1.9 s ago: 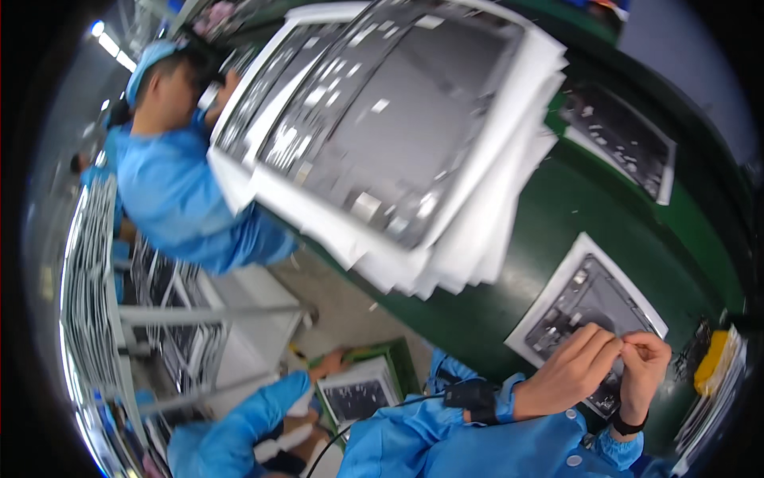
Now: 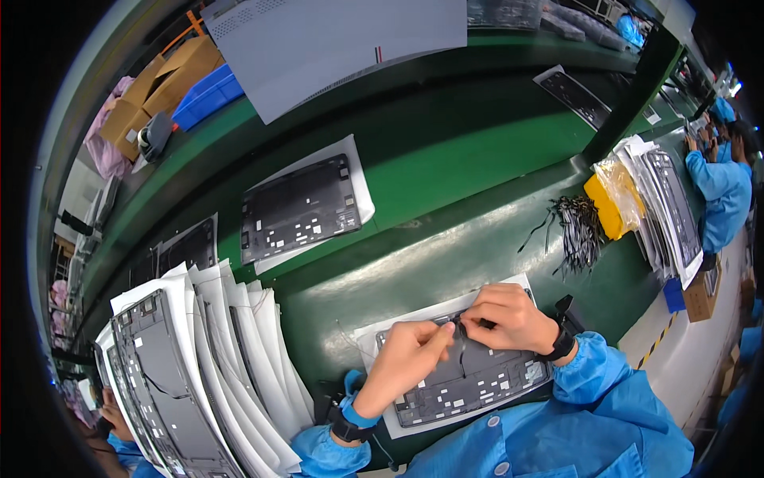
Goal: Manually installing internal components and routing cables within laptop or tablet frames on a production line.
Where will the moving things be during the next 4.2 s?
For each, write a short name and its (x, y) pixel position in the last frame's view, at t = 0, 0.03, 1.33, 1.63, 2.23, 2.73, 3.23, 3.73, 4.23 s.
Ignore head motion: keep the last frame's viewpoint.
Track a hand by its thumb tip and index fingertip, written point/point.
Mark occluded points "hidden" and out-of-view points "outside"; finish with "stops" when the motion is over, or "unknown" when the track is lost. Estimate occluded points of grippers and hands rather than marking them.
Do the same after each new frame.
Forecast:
dark tablet frame on white sheet: (463, 370) (463, 370) (463, 370) (463, 370) (463, 370) (463, 370) (463, 370) (463, 370) (474, 349)
thin black cable: (462, 349) (463, 349) (457, 347) (459, 346) (461, 344) (464, 342) (465, 339) (466, 339) (457, 332)
left hand: (450, 330)/(452, 339) (448, 330)/(449, 338) (439, 322)/(444, 314) (439, 326)/(448, 318) (450, 338)/(453, 321) (454, 324)/(452, 316) (455, 324)/(449, 320) (453, 321)/(450, 317) (429, 312)/(425, 309)
right hand: (469, 324)/(470, 320) (470, 323)/(471, 318) (466, 318)/(479, 318) (467, 318)/(481, 320) (473, 315)/(472, 312) (471, 316)/(482, 314) (472, 314)/(485, 314) (473, 310)/(482, 309) (552, 323)/(553, 316)

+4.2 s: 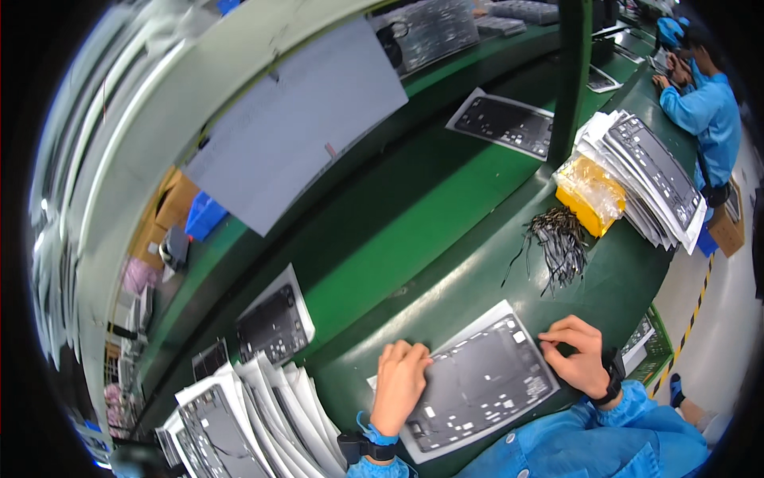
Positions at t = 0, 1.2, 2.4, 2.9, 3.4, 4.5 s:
dark tablet frame on white sheet: (474, 385) (333, 264) stops
dark tablet frame on white sheet: (507, 124) (487, 142) (441, 361) (472, 382) stops
thin black cable: hidden hidden (514, 253) (532, 258) (527, 311) (460, 373)
left hand: (431, 361)/(425, 360) (430, 131)/(418, 130) (394, 413)/(373, 398) (436, 432)/(418, 416) (405, 398)/(402, 394) (436, 358)/(439, 354)
right hand: (546, 345)/(544, 339) (583, 362)/(585, 362) (528, 242)/(527, 234) (529, 227)/(524, 224) (524, 298)/(524, 290) (468, 347)/(464, 344)

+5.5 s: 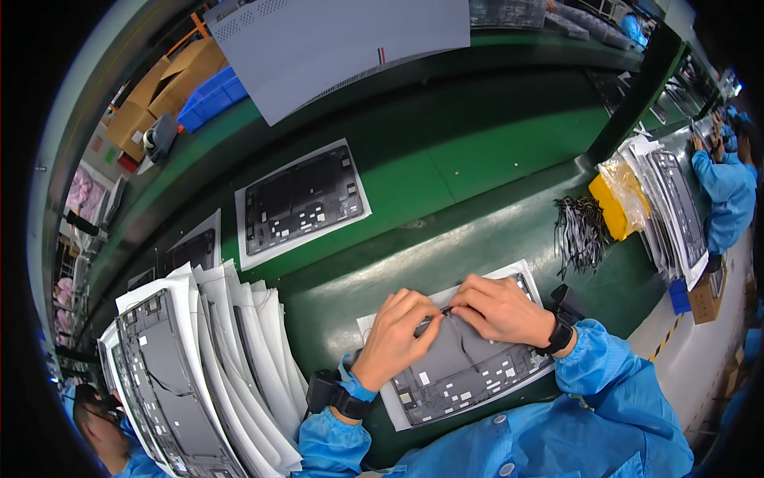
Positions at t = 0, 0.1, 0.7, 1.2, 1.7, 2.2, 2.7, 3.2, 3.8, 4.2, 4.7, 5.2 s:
dark tablet frame on white sheet: (460, 356) (460, 356) (460, 356) (460, 356) (460, 356) (460, 356) (460, 356) (460, 356) (480, 339) (367, 187) (530, 147) (530, 147)
left hand: (438, 319)/(436, 314) (438, 319)/(436, 314) (435, 316)/(436, 312) (434, 325)/(449, 310) (440, 316)/(439, 310) (440, 317)/(436, 316) (441, 316)/(433, 315) (444, 316)/(437, 316) (416, 301)/(411, 297) (325, 156)/(322, 157) (565, 340)/(583, 327) (523, 232)/(518, 230)
right hand: (459, 310)/(461, 304) (458, 311)/(462, 306) (463, 309)/(470, 307) (462, 306)/(467, 301) (463, 309)/(471, 306) (461, 309)/(468, 308) (462, 310)/(469, 309) (463, 311)/(472, 309) (548, 311)/(545, 312) (588, 331)/(579, 330) (582, 344)/(569, 347) (539, 343)/(532, 342)

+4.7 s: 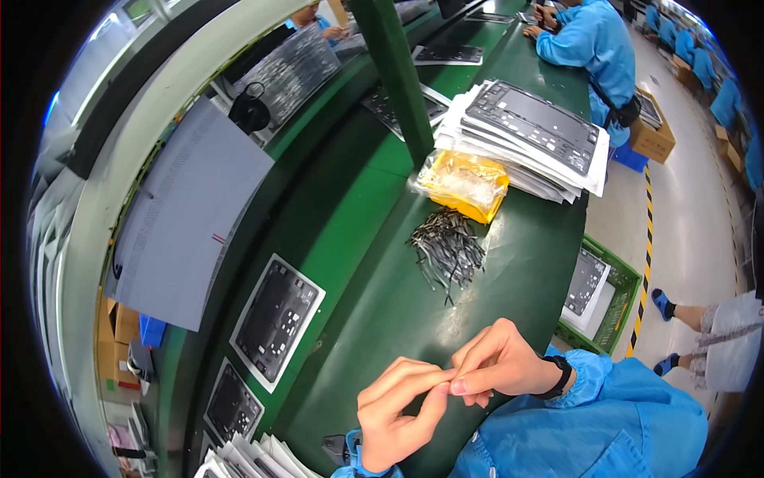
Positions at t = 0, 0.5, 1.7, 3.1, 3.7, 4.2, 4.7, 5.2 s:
dark tablet frame on white sheet: (403, 110) (403, 110) (403, 110) (331, 193) (407, 424) (415, 419) stops
thin black cable: hidden hidden hidden (507, 325) (471, 365) (423, 429) (412, 404) (406, 414)
left hand: (443, 385)/(448, 370) (399, 290)/(396, 290) (416, 282)/(409, 273) (333, 233)/(311, 222) (498, 401)/(464, 383) (385, 435)/(373, 425) (374, 398)/(365, 406) (370, 403)/(365, 411)
right hand: (451, 386)/(444, 392) (440, 386)/(436, 387) (425, 283)/(418, 271) (501, 300)/(500, 295) (463, 352)/(460, 343) (409, 411)/(403, 409) (392, 387)/(392, 384) (388, 390)/(389, 386)

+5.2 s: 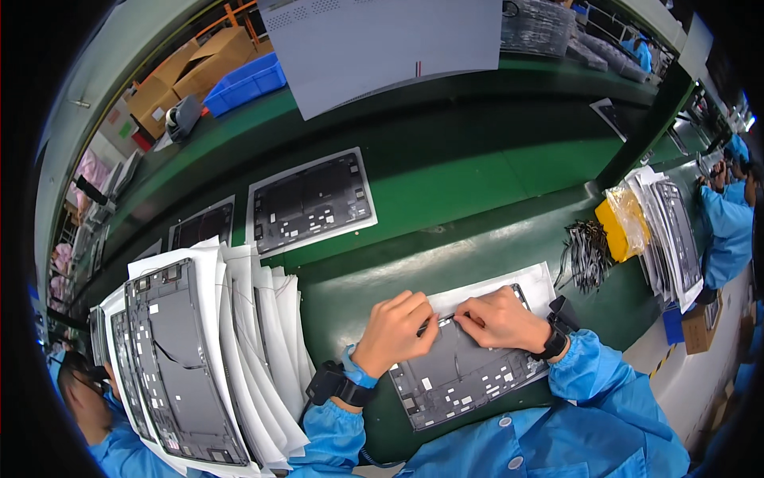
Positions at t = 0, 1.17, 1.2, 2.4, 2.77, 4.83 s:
dark tablet frame on white sheet: (466, 361) (466, 361) (466, 361) (466, 361) (466, 361) (404, 172)
left hand: (432, 317)/(423, 320) (435, 329)/(443, 322) (436, 327)/(443, 321) (430, 318)/(429, 312) (436, 328)/(436, 320) (471, 195)/(476, 183)
right hand: (460, 318)/(465, 315) (456, 319)/(459, 315) (456, 318)/(458, 316) (476, 312)/(473, 307) (467, 319)/(463, 314) unknown

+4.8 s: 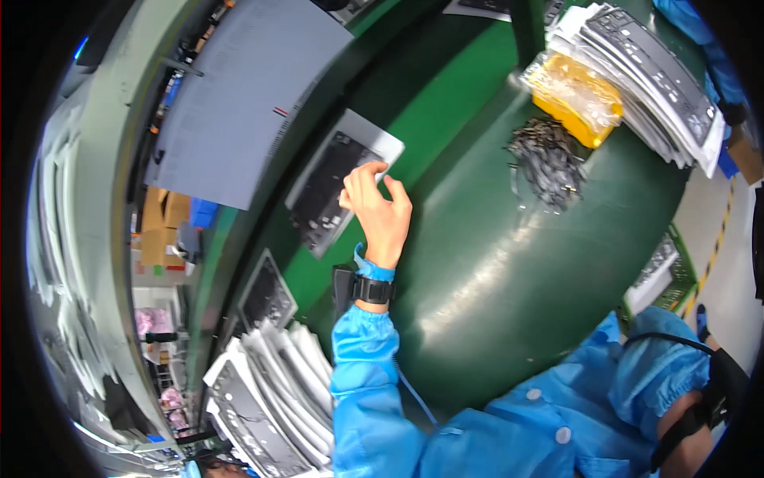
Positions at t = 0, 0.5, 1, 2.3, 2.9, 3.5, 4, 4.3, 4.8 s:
dark tablet frame on white sheet: (334, 191) (294, 245) stops
dark tablet frame on white sheet: (487, 6) (487, 6) (487, 6) (487, 6) (479, 27) (386, 165) (446, 333) (463, 336) (463, 336)
left hand: (388, 179)/(383, 168) (507, 175)/(506, 162) (459, 220)/(460, 218) (414, 52)/(415, 62) (413, 63)/(412, 70) (345, 205)/(329, 185) (473, 388)/(460, 352) (490, 402)/(491, 380) (434, 352)/(436, 353)

